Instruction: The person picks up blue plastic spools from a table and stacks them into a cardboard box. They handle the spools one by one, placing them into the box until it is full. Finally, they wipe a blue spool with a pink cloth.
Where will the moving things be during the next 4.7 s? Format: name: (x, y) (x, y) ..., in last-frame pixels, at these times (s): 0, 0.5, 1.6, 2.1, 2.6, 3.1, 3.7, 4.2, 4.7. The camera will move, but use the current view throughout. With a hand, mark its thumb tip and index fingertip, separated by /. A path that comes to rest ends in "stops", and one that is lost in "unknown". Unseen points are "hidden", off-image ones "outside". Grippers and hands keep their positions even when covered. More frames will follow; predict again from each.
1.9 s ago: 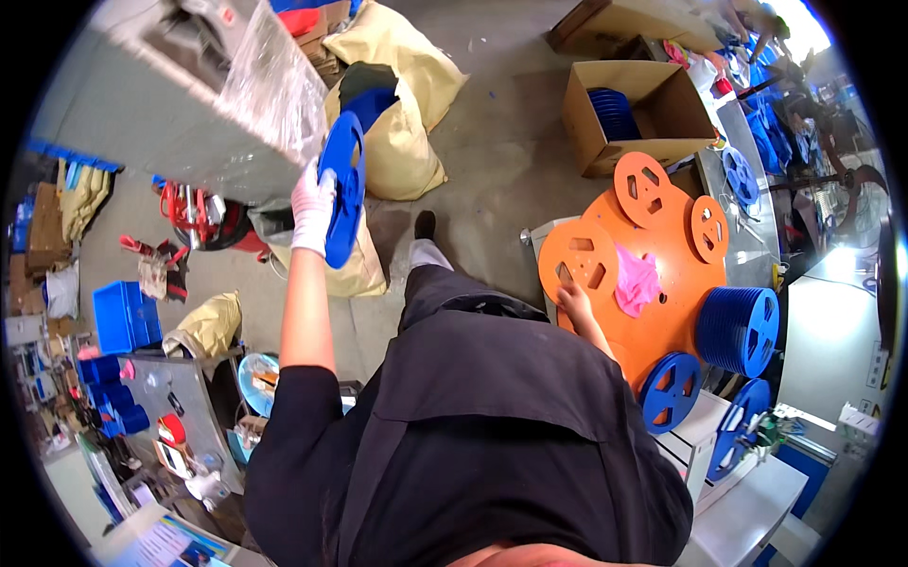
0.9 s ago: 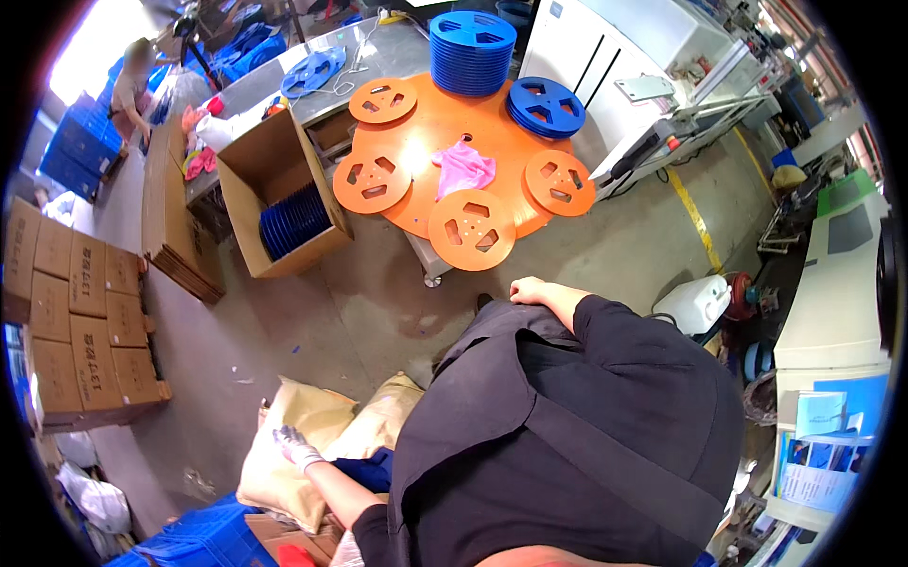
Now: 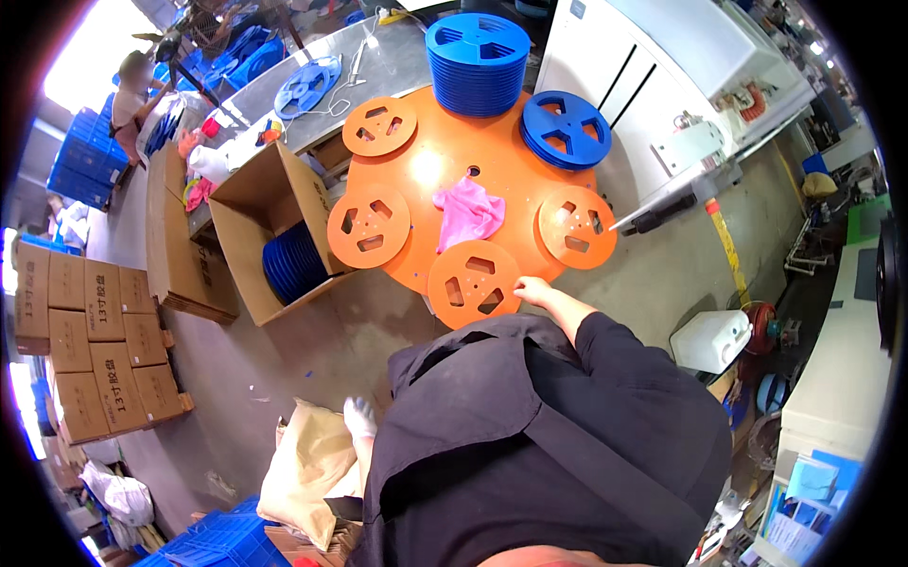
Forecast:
stack of blue plastic spools: (478, 54) (478, 54) (487, 58) (476, 85) (365, 178) (446, 296) (401, 290) (367, 259) (322, 243)
blue plastic spool: hidden hidden hidden hidden hidden hidden (372, 277) (334, 234) (311, 237)
left hand: (350, 402)/(358, 398) (378, 332)/(372, 327) (350, 319)/(351, 311) (345, 299)/(348, 297) (358, 258)/(363, 259) (348, 272)/(359, 272) (298, 254)/(308, 242) (269, 225)/(276, 211) (292, 242)/(319, 224)
right hand: (509, 295)/(511, 291) (437, 133)/(441, 135) (428, 64)/(437, 67) (429, 126)/(441, 121) (375, 156)/(370, 162) (466, 396)/(455, 363) (414, 413)/(403, 389) (361, 311)/(355, 303) (263, 255)/(284, 247)

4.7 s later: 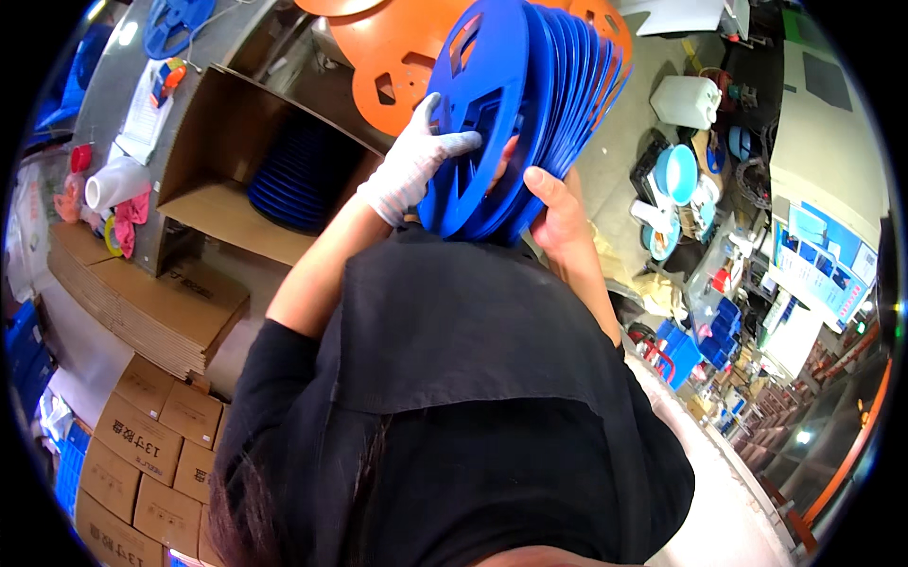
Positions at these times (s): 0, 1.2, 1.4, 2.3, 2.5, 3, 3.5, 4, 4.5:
stack of blue plastic spools: (546, 120) (495, 116) (507, 108) (504, 106) (504, 118) (498, 134) (495, 140) (465, 114) (480, 128)
blue plastic spool: (472, 116) (231, 140) (214, 145) (234, 147) (239, 183) (255, 234) (266, 218) (271, 203) (271, 203)
blue plastic spool: hidden hidden hidden hidden hidden hidden hidden (463, 107) (471, 124)
left hand: (475, 134)/(440, 98) (213, 177)/(274, 114) (195, 194)/(237, 123) (223, 176)/(268, 128) (235, 197)/(268, 167) (256, 232)/(270, 226) (259, 230)/(267, 220) (392, 150)/(391, 108) (439, 141)/(442, 101)
right hand: (540, 171)/(515, 145) (620, 203)/(600, 186) (627, 217)/(608, 202) (628, 211)/(613, 199) (626, 194)/(607, 182) (621, 160)/(597, 152) (616, 161)/(591, 154) (622, 193)/(597, 186) (624, 243)/(594, 227)

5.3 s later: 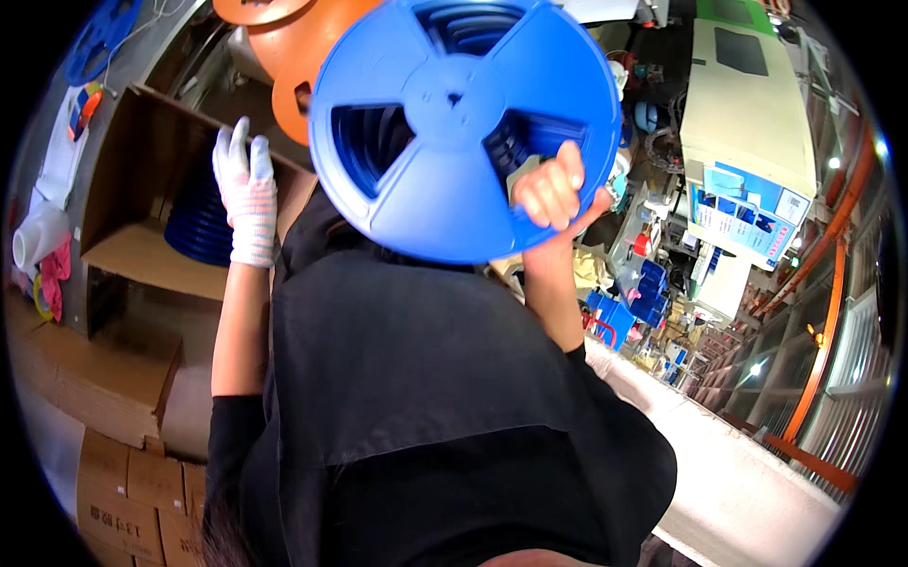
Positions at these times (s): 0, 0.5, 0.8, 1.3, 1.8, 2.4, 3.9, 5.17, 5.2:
stack of blue plastic spools: (463, 116) (478, 125) (503, 151) (496, 161) (499, 137) (499, 118) (466, 150) (207, 222) (208, 221)
blue plastic spool: (455, 102) (391, 116) (278, 131) (270, 131) (211, 157) (255, 144) (226, 145) (188, 272) (191, 266)
left hand: (266, 143)/(253, 122) (393, 141)/(362, 100) (244, 169)/(322, 111) (238, 152)/(322, 96) (180, 206)/(251, 129) (290, 154)/(296, 126) (210, 167)/(280, 108) (207, 259)/(201, 257) (205, 257)/(202, 255)
right hand: (607, 192)/(581, 183) (501, 177)/(460, 152) (572, 188)/(541, 175) (585, 191)/(560, 181) (607, 224)/(589, 215) (614, 202)/(590, 192) (553, 161)/(522, 160) (214, 217)/(220, 216) (215, 216)/(220, 216)

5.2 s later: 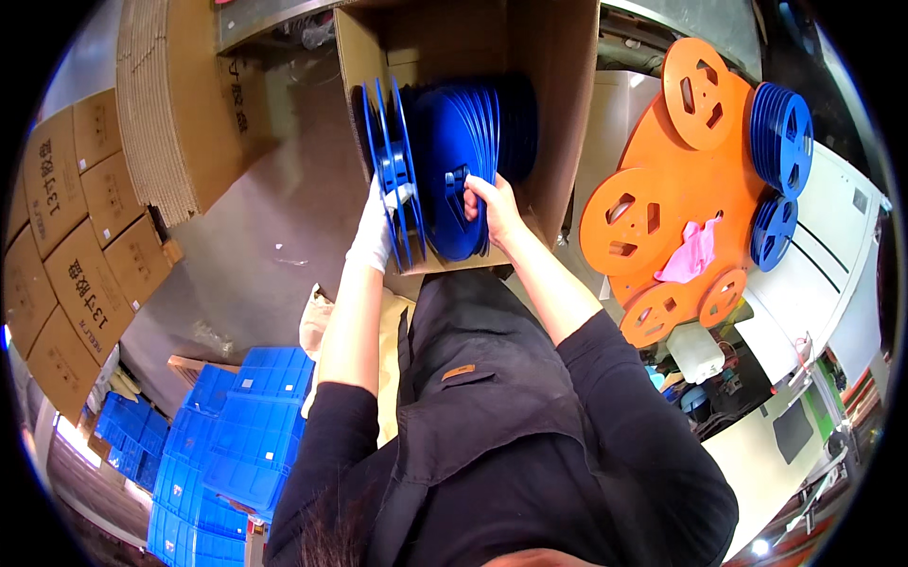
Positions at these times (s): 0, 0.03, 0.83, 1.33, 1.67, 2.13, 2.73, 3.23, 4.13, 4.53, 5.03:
stack of blue plastic spools: (457, 170) (458, 171) (678, 307) (718, 354) (721, 408) (668, 397) (666, 401) (710, 403) (726, 415) (725, 411) (723, 448)
blue plastic spool: (389, 176) (394, 173) (442, 176) (442, 176) (442, 176) hidden hidden hidden hidden hidden hidden
blue plastic spool: hidden hidden (680, 303) (721, 343) (700, 366) (697, 335) (705, 301) (693, 312) (655, 258) (656, 251) (685, 351)
left hand: (411, 186)/(401, 167) (409, 180)/(401, 164) (447, 168)/(447, 154) (622, 231)/(632, 188) (687, 361)/(694, 270) (677, 347)/(706, 344) (682, 297)/(718, 311) (640, 379)/(714, 270) (654, 298)/(660, 253) (649, 294)/(661, 267) (680, 398)/(694, 355)
right hand: (468, 178)/(470, 182) (470, 179)/(472, 183) (746, 405)/(725, 392) (733, 445)/(719, 427) (731, 446)/(716, 407) (703, 423)/(694, 404) (697, 451)/(691, 429) (694, 495)/(691, 479) (702, 504)/(705, 482) (713, 501)/(716, 477) (687, 490)/(685, 434)

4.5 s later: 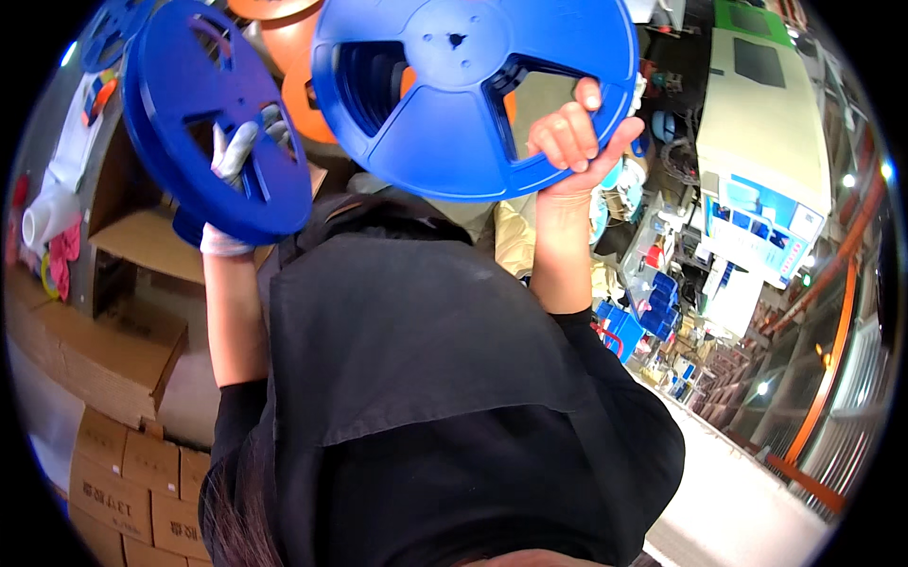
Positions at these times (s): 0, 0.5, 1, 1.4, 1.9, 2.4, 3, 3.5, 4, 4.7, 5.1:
stack of blue plastic spools: (468, 60) (421, 73) (469, 114) (480, 111) (499, 77) (493, 63) (478, 53) (445, 42) (493, 85) (518, 122) (504, 135)
blue plastic spool: (216, 120) (337, 98) (249, 108) (247, 85) (257, 93) (232, 113) (154, 168) (280, 102) (282, 106) (312, 99) (302, 89)
left hand: (250, 130)/(259, 106) (388, 117)/(380, 83) (252, 153)/(316, 98) (223, 128)/(311, 63) (236, 139)/(311, 66) (206, 167)/(268, 87) (155, 209)/(194, 138) (331, 127)/(350, 101) (292, 146)/(342, 101) (299, 135)/(372, 92) (270, 124)/(352, 78)
right hand: (646, 130)/(595, 105) (432, 150)/(387, 128) (533, 102)/(498, 90) (561, 101)/(529, 91) (617, 121)/(578, 91) (629, 131)/(591, 99) (644, 136)/(610, 96) (473, 140)/(430, 79) (583, 130)/(534, 93) (601, 125)/(557, 104) (584, 120)/(541, 107)

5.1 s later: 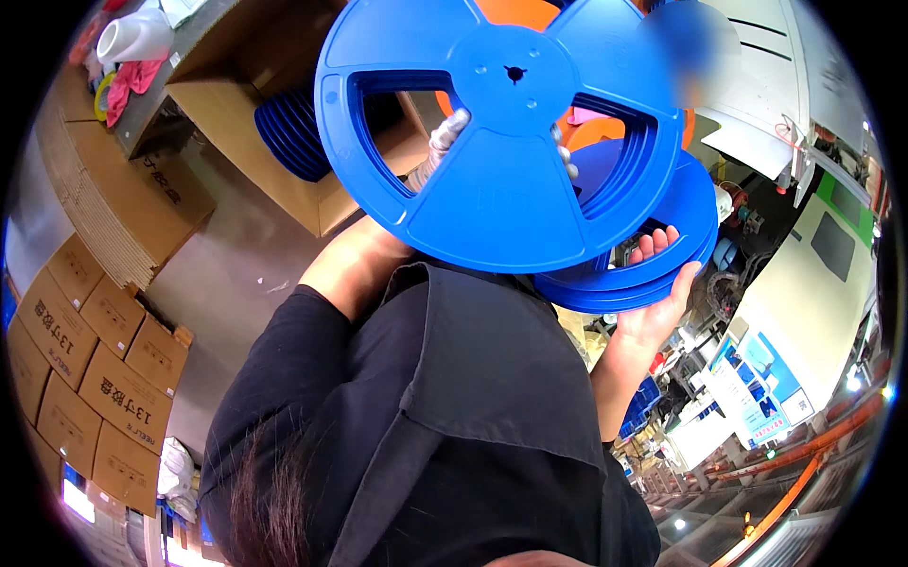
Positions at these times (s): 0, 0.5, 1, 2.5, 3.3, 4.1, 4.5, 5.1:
stack of blue plastic spools: (631, 234) (616, 205) (588, 204) (540, 189) (574, 149) (601, 114) (608, 107) (644, 194)
blue plastic spool: (508, 92) (455, 104) (430, 99) (339, 53) hidden hidden hidden hidden
blue plastic spool: hidden hidden hidden (533, 178) (568, 135) (610, 111) (606, 93) (503, 71)
left hand: (458, 105)/(557, 114) (401, 110)/(492, 97) (347, 139)/(433, 115) (349, 48)/(356, 49) (358, 168)/(359, 165) (364, 76)/(361, 57) (535, 99)/(517, 27) (459, 94)/(550, 95)
right hand: (700, 266)/(672, 229) (670, 217)/(641, 193) (639, 191)/(611, 175) (615, 200)/(588, 193) (668, 193)/(641, 175) (697, 228)/(694, 206) (712, 224)/(685, 182) (687, 227)/(659, 199)

